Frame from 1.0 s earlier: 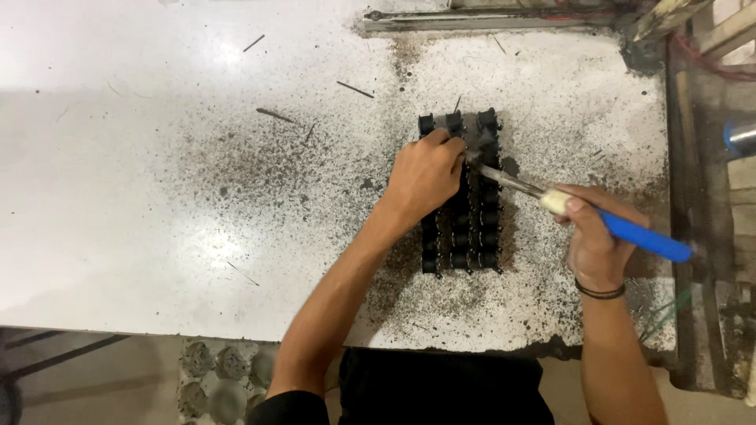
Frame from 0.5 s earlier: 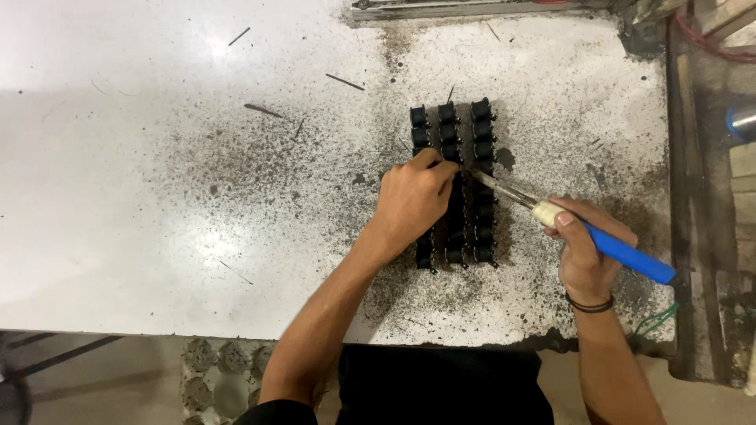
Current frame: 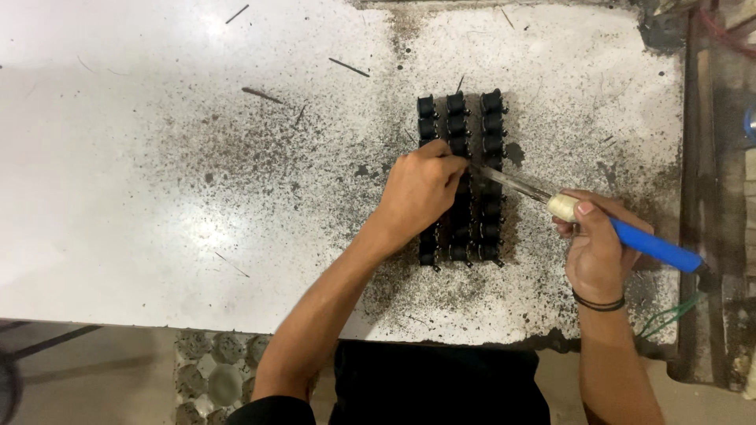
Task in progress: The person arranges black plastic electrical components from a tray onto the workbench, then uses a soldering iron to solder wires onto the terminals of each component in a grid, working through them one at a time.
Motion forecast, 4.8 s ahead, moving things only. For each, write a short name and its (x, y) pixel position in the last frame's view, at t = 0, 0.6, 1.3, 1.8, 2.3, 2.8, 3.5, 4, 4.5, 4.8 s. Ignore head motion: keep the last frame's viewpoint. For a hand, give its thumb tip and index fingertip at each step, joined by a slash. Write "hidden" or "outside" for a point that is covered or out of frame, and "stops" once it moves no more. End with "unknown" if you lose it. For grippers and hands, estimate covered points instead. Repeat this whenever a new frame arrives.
blue-handled soldering iron: (578, 214) (580, 220) (606, 229) (576, 249) (584, 238) (584, 245) (613, 260) (576, 273) (584, 260) (583, 262)
thin silver solder wire: hidden hidden hidden hidden hidden hidden (315, 287) (330, 274) stops
left hand: (457, 170)/(461, 166) (457, 168)/(464, 161) (449, 165)/(448, 160) (457, 191)/(463, 183) (456, 196)/(465, 187) (460, 188)/(467, 180) (442, 192)/(442, 185) (451, 209)/(460, 204) (454, 209)/(470, 201) (453, 215)/(466, 203)
right hand: (586, 203)/(572, 196) (585, 214)/(574, 203) (614, 222)/(603, 207) (578, 239)/(569, 226) (590, 230)/(573, 222) (589, 238)/(581, 226) (624, 252)/(608, 236) (576, 263)/(570, 244) (590, 251)/(573, 243) (587, 255)/(575, 241)

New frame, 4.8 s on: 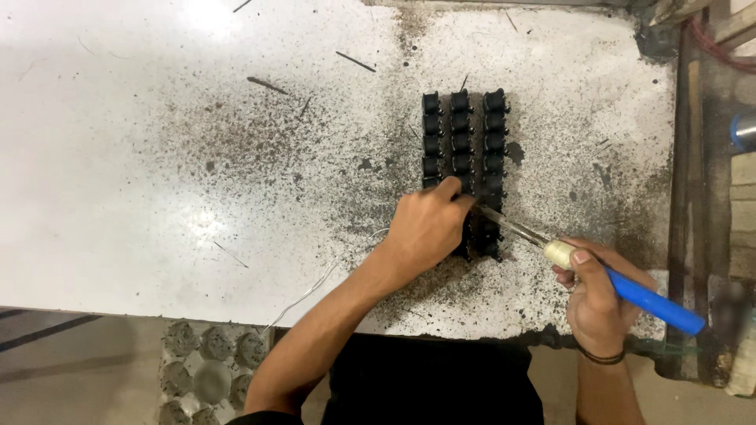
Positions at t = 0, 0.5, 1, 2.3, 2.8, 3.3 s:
blue-handled soldering iron: (578, 261) (579, 270) (563, 282) (578, 287) (573, 297) (565, 305)
left hand: (453, 212)/(465, 201) (447, 208)/(463, 202) (451, 209)/(463, 199) (454, 236)/(464, 224) (446, 227)/(469, 219) (456, 226)/(459, 221)
right hand: (582, 254)/(570, 241) (584, 263)/(573, 251) (564, 271)/(561, 252) (587, 279)/(568, 268) (580, 293)/(567, 277) (565, 294)/(561, 274)

